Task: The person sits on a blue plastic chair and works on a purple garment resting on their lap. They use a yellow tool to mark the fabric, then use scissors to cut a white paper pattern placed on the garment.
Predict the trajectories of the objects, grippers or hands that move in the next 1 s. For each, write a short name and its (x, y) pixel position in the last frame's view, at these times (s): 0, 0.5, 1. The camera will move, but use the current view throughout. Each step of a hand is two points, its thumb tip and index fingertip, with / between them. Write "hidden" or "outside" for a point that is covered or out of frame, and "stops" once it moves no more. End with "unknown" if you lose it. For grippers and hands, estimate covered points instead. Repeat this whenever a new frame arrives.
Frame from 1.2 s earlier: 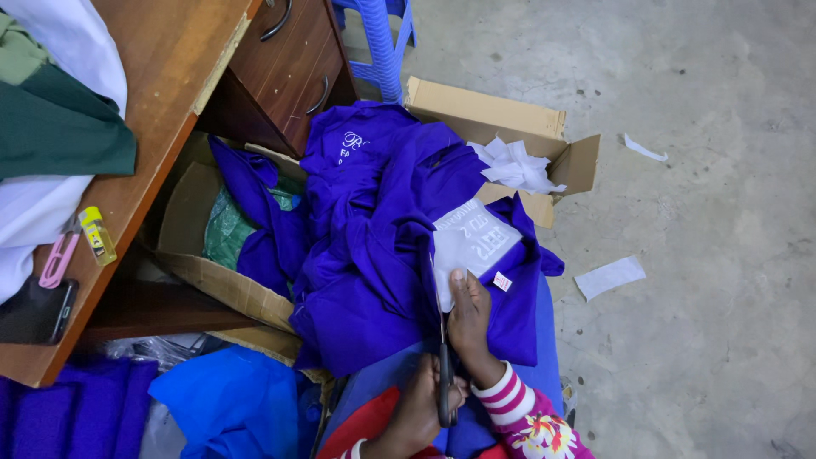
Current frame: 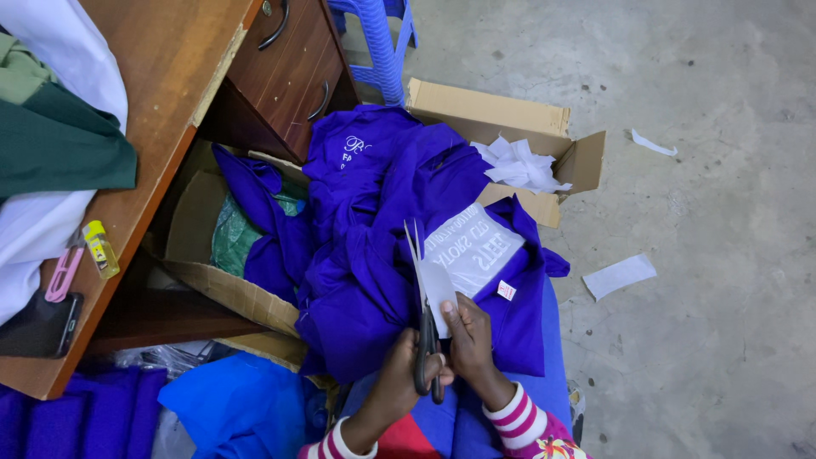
black-handled scissors: (426, 319) (482, 173) (418, 219)
white paper strip: (437, 291) (527, 156) (519, 156)
left hand: (441, 362)/(435, 353) (469, 207)/(463, 187) (432, 278)/(420, 259)
right hand: (447, 311)/(446, 334) (445, 351)/(448, 362) (503, 328)/(500, 330)

